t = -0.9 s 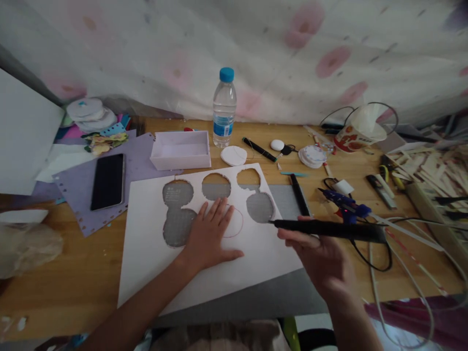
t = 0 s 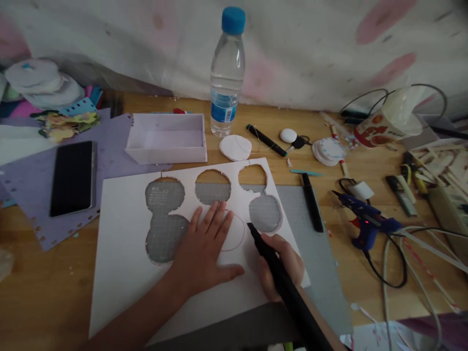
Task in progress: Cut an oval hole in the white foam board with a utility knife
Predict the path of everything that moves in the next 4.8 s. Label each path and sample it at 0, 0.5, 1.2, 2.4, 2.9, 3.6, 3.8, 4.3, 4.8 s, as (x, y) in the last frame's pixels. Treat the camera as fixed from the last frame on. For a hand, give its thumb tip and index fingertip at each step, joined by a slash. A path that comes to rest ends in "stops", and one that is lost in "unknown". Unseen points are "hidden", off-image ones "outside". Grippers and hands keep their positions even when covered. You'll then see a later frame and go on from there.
black utility knife: (285, 285) (280, 285) (279, 293) (274, 319) (272, 317) (259, 317) (255, 316) (258, 328) (266, 335)
left hand: (242, 269)/(233, 215) (242, 270)/(233, 215) (242, 269)/(232, 215) (242, 269)/(231, 215) (242, 267)/(232, 215) (234, 254)/(232, 215) (233, 254)/(232, 215) (236, 258)/(231, 215) (237, 260)/(231, 215)
right hand: (263, 259)/(262, 241) (259, 258)/(253, 239) (259, 264)/(255, 244) (253, 273)/(254, 258) (251, 268)/(252, 258) (243, 260)/(247, 264) (243, 261)/(249, 280) (240, 268)/(245, 287) (242, 269)/(246, 279)

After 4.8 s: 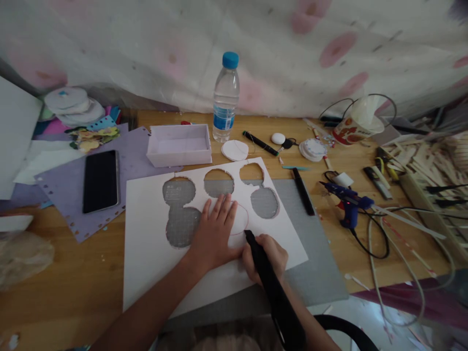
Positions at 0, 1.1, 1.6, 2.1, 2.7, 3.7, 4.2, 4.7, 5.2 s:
black utility knife: (273, 290) (297, 266) (283, 278) (299, 242) (284, 236) (280, 236) (277, 227) (281, 220) (296, 214)
right hand: (249, 245)/(253, 251) (257, 241)/(264, 248) (256, 244)/(260, 242) (269, 235)/(265, 220) (254, 242)/(253, 236) (246, 239)/(247, 234) (242, 236)/(256, 225) (247, 224)/(263, 221) (266, 206)/(275, 212)

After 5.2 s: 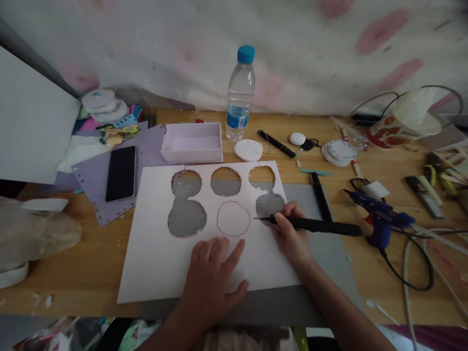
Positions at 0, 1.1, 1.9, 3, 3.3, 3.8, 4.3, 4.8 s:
black utility knife: (309, 224) (271, 194) (272, 196) (291, 196) (293, 197) (294, 240) (282, 209) (280, 208)
white foam board with oval holes: (211, 227) (211, 227) (211, 227) (211, 227) (211, 227) (215, 245) (214, 241) (211, 234)
left hand: (245, 278)/(244, 242) (275, 264)/(258, 229) (270, 255)/(254, 227) (269, 254)/(255, 227) (251, 266)/(247, 236) (256, 282)/(254, 242) (242, 289)/(248, 247) unknown
right hand: (275, 212)/(285, 218) (246, 195)/(251, 197) (240, 199)/(246, 200) (259, 192)/(268, 201) (264, 190)/(266, 189) (257, 222)/(264, 211) (254, 203)/(251, 201) (246, 207)/(251, 209)

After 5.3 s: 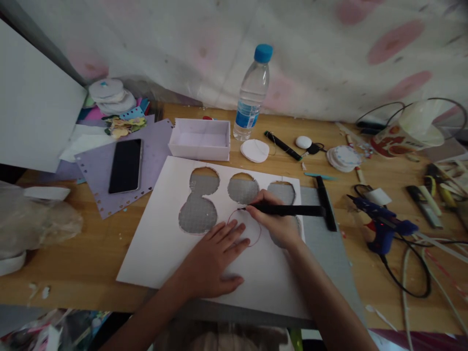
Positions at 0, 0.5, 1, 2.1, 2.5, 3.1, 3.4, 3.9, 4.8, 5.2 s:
black utility knife: (284, 210) (298, 202) (307, 231) (297, 245) (298, 248) (299, 251) (299, 252) (295, 257) (316, 243) (324, 238)
white foam board with oval holes: (222, 231) (222, 231) (222, 231) (222, 231) (222, 231) (222, 231) (222, 231) (222, 231) (222, 231) (215, 243)
left hand: (240, 279)/(250, 242) (237, 280)/(249, 243) (249, 256)/(249, 218) (251, 253)/(248, 213) (252, 253)/(248, 213) (252, 252)/(247, 213) (252, 253)/(248, 213) (251, 252)/(247, 212) (211, 225)/(208, 213) (224, 230)/(209, 231)
right hand: (248, 206)/(254, 209) (266, 197)/(272, 204) (274, 219)/(275, 213) (265, 226)/(264, 222) (265, 228)/(263, 223) (265, 229)/(263, 225) (265, 228)/(264, 225) (263, 229)/(261, 229) (284, 216)/(285, 211) (290, 216)/(292, 211)

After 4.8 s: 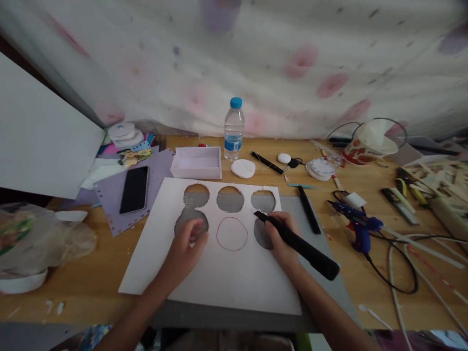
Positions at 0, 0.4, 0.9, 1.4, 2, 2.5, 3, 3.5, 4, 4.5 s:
black utility knife: (297, 243) (303, 238) (304, 232) (302, 233) (295, 225) (275, 216) (266, 218) (265, 238) (259, 237) (264, 238)
left hand: (207, 234)/(206, 225) (218, 236)/(206, 239) unknown
right hand: (269, 222)/(270, 218) (274, 221)/(276, 217) (275, 219)/(277, 216) (274, 220)/(276, 216) (270, 212)/(267, 206) (261, 207)/(257, 205) (255, 212)/(255, 208) (241, 219)/(242, 214) (236, 220)/(238, 218) (239, 224)/(242, 225)

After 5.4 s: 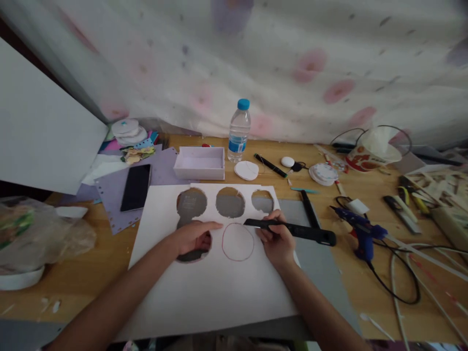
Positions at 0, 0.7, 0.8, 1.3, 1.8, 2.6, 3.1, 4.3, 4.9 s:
black utility knife: (290, 230) (297, 227) (296, 227) (301, 235) (292, 236) (295, 244) (296, 250) hidden (304, 285)
white foam board with oval holes: (214, 252) (218, 246) (219, 246) (221, 244) (221, 244) (218, 240) (219, 239) (220, 240) (223, 240)
left hand: (226, 227)/(221, 230) (230, 216)/(226, 214) (231, 216)/(226, 215) (213, 226)/(211, 220) (247, 271)/(249, 241) (247, 272)/(247, 240) (247, 270)/(247, 240) (248, 270)/(247, 228) (255, 267)/(248, 225)
right hand: (272, 226)/(272, 221) (276, 225)/(276, 219) (276, 225)/(276, 219) (273, 221)/(277, 218) (264, 221)/(266, 215) (263, 232)/(262, 228) (262, 237)/(258, 233) unknown

